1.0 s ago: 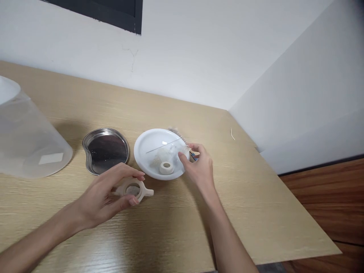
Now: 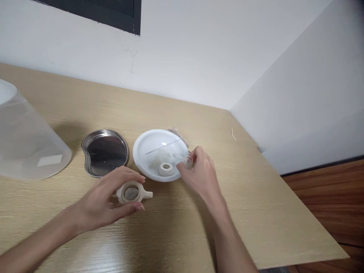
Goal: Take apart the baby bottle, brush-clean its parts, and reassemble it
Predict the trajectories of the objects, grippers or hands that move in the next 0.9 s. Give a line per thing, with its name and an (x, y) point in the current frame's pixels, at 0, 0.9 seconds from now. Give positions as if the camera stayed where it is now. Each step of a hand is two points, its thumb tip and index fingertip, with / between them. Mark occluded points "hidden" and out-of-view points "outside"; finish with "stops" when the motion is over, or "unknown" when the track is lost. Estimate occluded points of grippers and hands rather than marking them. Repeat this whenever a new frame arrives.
right hand: (183, 163)/(192, 161) (176, 163)/(181, 160)

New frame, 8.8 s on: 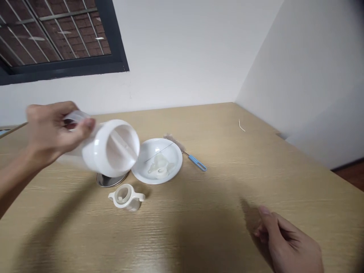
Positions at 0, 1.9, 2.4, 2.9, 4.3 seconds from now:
translucent pitcher with white lid: hidden (117, 141) (136, 126) (123, 143) (133, 129)

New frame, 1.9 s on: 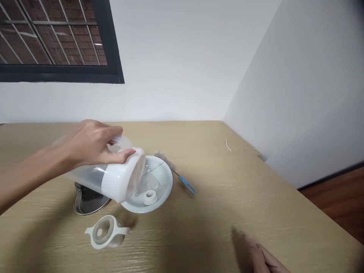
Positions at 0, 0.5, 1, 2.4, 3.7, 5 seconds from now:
translucent pitcher with white lid: (102, 171) (133, 148) (119, 164) (125, 147) (104, 156) (94, 158)
left hand: (132, 150)/(108, 146) (157, 139)/(135, 134) (141, 151)/(117, 147) (150, 133)/(129, 131) (130, 140)/(104, 138) (120, 143)/(92, 139)

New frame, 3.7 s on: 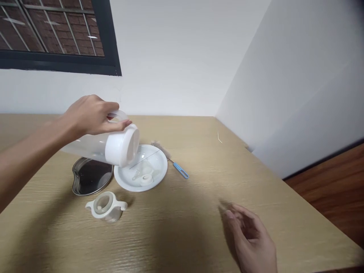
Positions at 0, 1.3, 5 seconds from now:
translucent pitcher with white lid: (101, 145) (90, 147) (17, 149)
left hand: (128, 123)/(104, 119) (120, 124)/(93, 119) unknown

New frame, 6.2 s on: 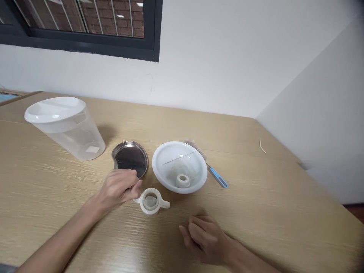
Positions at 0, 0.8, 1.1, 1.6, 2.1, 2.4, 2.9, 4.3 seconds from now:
left hand: (138, 179)/(128, 195) (141, 207)/(142, 184) (146, 220)/(151, 184) (152, 224)/(159, 189) (153, 218)/(159, 191) (154, 221)/(159, 191) (150, 224)/(158, 188) (139, 199)/(141, 192)
right hand: (185, 224)/(195, 245) (163, 244)/(173, 251) (159, 245)/(172, 251) (178, 223)/(195, 239) (176, 221)/(192, 237) (176, 218)/(190, 234) (175, 217)/(190, 233) (169, 213)/(167, 208)

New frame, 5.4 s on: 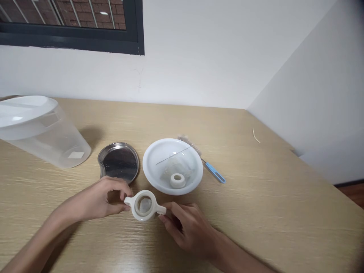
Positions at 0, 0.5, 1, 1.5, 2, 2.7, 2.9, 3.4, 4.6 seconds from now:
left hand: (129, 204)/(130, 205) (130, 206)/(130, 208) (129, 204)/(127, 210) (126, 204)/(126, 209) (137, 223)/(141, 195) (143, 220)/(140, 207) (142, 218)/(140, 206) (141, 218)/(144, 198) (130, 192)/(136, 179)
right hand: (164, 217)/(163, 218) (163, 217)/(161, 214) (164, 216)/(165, 218) (163, 216)/(162, 215) (164, 217)/(160, 214) (165, 214)/(167, 218) (163, 217)/(163, 209) (209, 185)/(205, 194) (208, 166)/(210, 168)

